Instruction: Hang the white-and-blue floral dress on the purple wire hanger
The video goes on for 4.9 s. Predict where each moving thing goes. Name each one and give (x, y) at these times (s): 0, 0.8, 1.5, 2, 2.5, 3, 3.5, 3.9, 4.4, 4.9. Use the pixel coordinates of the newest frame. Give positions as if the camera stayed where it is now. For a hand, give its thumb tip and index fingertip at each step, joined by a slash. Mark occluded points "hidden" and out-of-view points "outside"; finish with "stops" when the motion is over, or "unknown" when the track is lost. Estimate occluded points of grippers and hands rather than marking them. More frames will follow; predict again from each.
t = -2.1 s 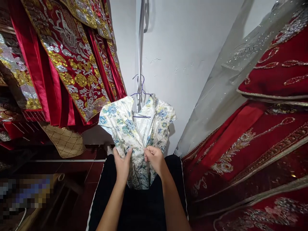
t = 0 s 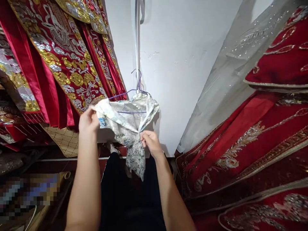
white-and-blue floral dress: (132, 132) (146, 136) (141, 173) (143, 164) (135, 144) (140, 143) (140, 136) (144, 134) (144, 130) (138, 133)
purple wire hanger: (134, 101) (134, 101) (134, 101) (134, 101) (134, 101) (134, 101) (156, 101) (153, 92) (149, 84) (141, 91)
left hand: (92, 102)/(96, 106) (123, 136)/(124, 138) (152, 148)/(154, 155) unknown
right hand: (142, 136)/(142, 142) (151, 142)/(151, 149) (147, 142)/(144, 146) (151, 137)/(140, 143) (147, 106)/(148, 107) (160, 111)/(165, 116) (156, 117)/(154, 118) (182, 105)/(187, 89) (178, 95)/(177, 101) (176, 100)/(170, 103)

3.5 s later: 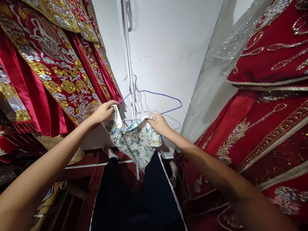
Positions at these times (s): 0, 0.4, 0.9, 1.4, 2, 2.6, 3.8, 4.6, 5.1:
white-and-blue floral dress: (135, 139) (138, 137) (138, 132) (132, 136) (141, 147) (116, 164) (129, 124) (134, 130) (136, 132)
purple wire hanger: (144, 105) (141, 96) (136, 89) (128, 95) (124, 112) (112, 130) (127, 96) stops
left hand: (117, 107)/(120, 105) (115, 107)/(116, 109) (103, 97)/(104, 95) (87, 109)/(100, 108) (125, 112)/(129, 116) (105, 130)/(108, 135) (135, 129)/(133, 116) (139, 147)/(141, 142) (132, 109)/(134, 109)
right hand: (149, 119)/(148, 120) (174, 106)/(177, 91) (169, 97)/(169, 102) (167, 101)/(162, 105) (155, 132)/(153, 134) (142, 133)/(142, 114) (155, 104)/(151, 93) (136, 152)/(135, 153) (141, 154)/(143, 157)

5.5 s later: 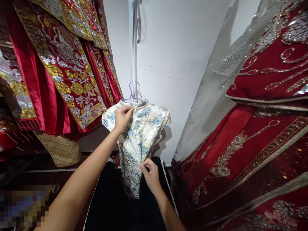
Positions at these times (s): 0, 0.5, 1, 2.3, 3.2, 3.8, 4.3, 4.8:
white-and-blue floral dress: (138, 138) (139, 139) (135, 138) (144, 146) (133, 162) (138, 171) (138, 160) (134, 149)
left hand: (135, 109)/(135, 109) (133, 110)/(132, 112) (131, 118)/(126, 116) (124, 111)/(121, 111) (140, 175)/(147, 175) (132, 163)/(127, 172) (114, 159)/(109, 161) (113, 152)/(108, 154)
right hand: (141, 164)/(143, 168) (141, 169)/(144, 173) (143, 152)/(140, 155) (175, 132)/(174, 134) unknown

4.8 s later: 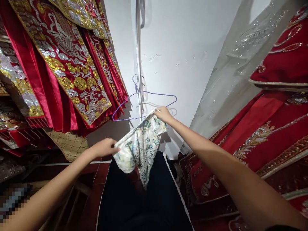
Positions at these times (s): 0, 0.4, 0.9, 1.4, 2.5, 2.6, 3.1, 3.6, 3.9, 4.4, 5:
white-and-blue floral dress: (142, 144) (138, 139) (144, 139) (139, 137) (141, 137) (141, 138) (147, 128) (144, 136) (144, 129) (106, 177) (137, 128)
purple wire hanger: (143, 104) (143, 104) (139, 100) (140, 100) (143, 99) (142, 99) (141, 91) (139, 96) (131, 89) (123, 122) (140, 98)
left hand: (121, 147)/(116, 150) (112, 111)/(116, 105) (112, 106)/(116, 104) (111, 104)/(115, 107) (111, 101)/(114, 101) (111, 101)/(114, 101) (120, 94)/(117, 97) (118, 105)/(116, 109) (115, 99)/(111, 108) (135, 106)/(146, 117) (128, 141)/(128, 139)
right hand: (154, 113)/(156, 116) (154, 115)/(154, 117) (168, 108)/(167, 103) (163, 108)/(168, 103) (165, 111)/(166, 109) (166, 111)/(167, 110) (170, 92)/(165, 95) (179, 101)/(170, 103) (182, 82)/(162, 89) (140, 140)/(144, 120) (156, 109)/(161, 92)

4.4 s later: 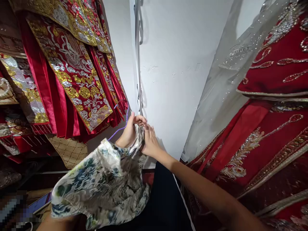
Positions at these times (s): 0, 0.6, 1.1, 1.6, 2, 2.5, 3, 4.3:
white-and-blue floral dress: (106, 183) (136, 134) (136, 137) (139, 139) (138, 136) (141, 137) (140, 137) (142, 161)
purple wire hanger: (123, 128) (139, 105) (141, 98) stops
left hand: (134, 112)/(144, 123) (127, 147)/(127, 145) (133, 155)/(139, 151) (136, 156)/(142, 154) (143, 155)/(141, 149) (147, 154)/(148, 157) (127, 102)/(129, 103) unknown
right hand: (140, 146)/(143, 126) (155, 115)/(159, 99) (148, 144)/(146, 151) unknown

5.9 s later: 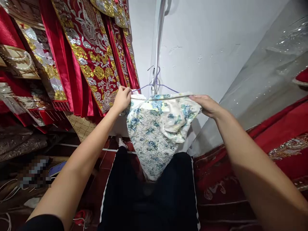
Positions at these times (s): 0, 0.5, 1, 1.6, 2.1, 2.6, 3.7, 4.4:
white-and-blue floral dress: (155, 130) (156, 125) (169, 108) (128, 149) (148, 137) (151, 124) (152, 123) (154, 125)
purple wire hanger: (154, 91) (154, 88) (173, 74) (145, 109) (139, 106) (146, 89) (153, 96) (153, 96)
left hand: (133, 93)/(134, 93) (134, 94)/(134, 92) (141, 84)/(140, 82) (148, 116)/(149, 115) (138, 94)/(136, 89) (151, 129)/(150, 127) (151, 142)/(154, 138) (153, 98)/(144, 93)

